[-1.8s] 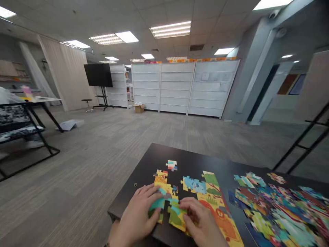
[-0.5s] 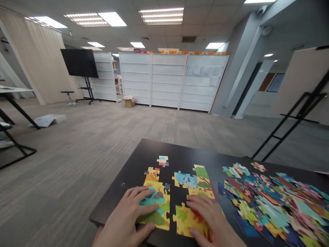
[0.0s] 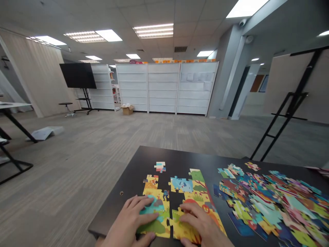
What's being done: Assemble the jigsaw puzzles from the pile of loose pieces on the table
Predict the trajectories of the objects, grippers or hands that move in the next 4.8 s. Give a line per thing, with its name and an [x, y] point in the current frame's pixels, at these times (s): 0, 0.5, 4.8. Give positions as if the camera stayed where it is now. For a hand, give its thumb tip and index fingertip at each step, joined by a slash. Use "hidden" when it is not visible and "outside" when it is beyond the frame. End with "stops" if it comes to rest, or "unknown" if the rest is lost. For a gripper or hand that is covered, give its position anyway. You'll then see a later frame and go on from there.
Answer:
right hand: [190, 236]/[179, 223] [187, 236]/[179, 228] [281, 223]/[271, 206]

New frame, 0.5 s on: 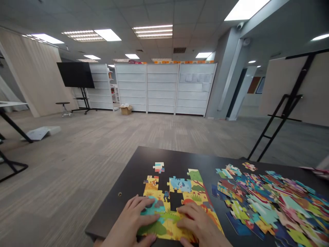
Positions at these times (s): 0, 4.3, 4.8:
right hand: [185, 236]/[178, 229] [276, 222]/[267, 205] [283, 217]/[251, 193]

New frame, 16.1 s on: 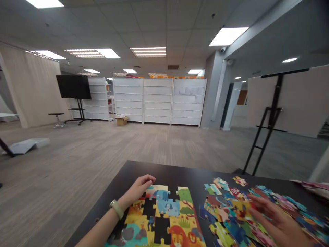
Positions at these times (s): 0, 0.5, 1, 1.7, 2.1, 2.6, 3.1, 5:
yellow and red puzzle piece: [242, 209] [149, 202] [147, 205] stops
left hand: [154, 181]/[156, 181] [151, 177]/[154, 179] [152, 176]/[154, 179] [151, 190]/[154, 188] [139, 195]/[149, 189] [136, 195]/[143, 184] [149, 203]/[153, 189] unknown
right hand: [251, 211]/[248, 200] [150, 197]/[147, 196] [150, 199]/[145, 205] [157, 197]/[149, 199] [152, 213]/[147, 204] [154, 211]/[152, 215] [170, 185]/[163, 190] [287, 211]/[290, 216]

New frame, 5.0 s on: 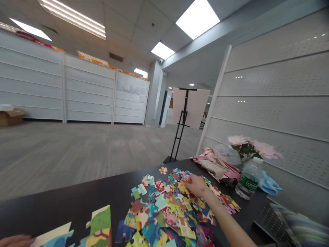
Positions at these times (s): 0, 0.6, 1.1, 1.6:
yellow puzzle piece: [184, 187] [180, 187] outside outside
right hand: [184, 183]/[185, 185] [174, 189]/[179, 185] outside/[86, 242] outside

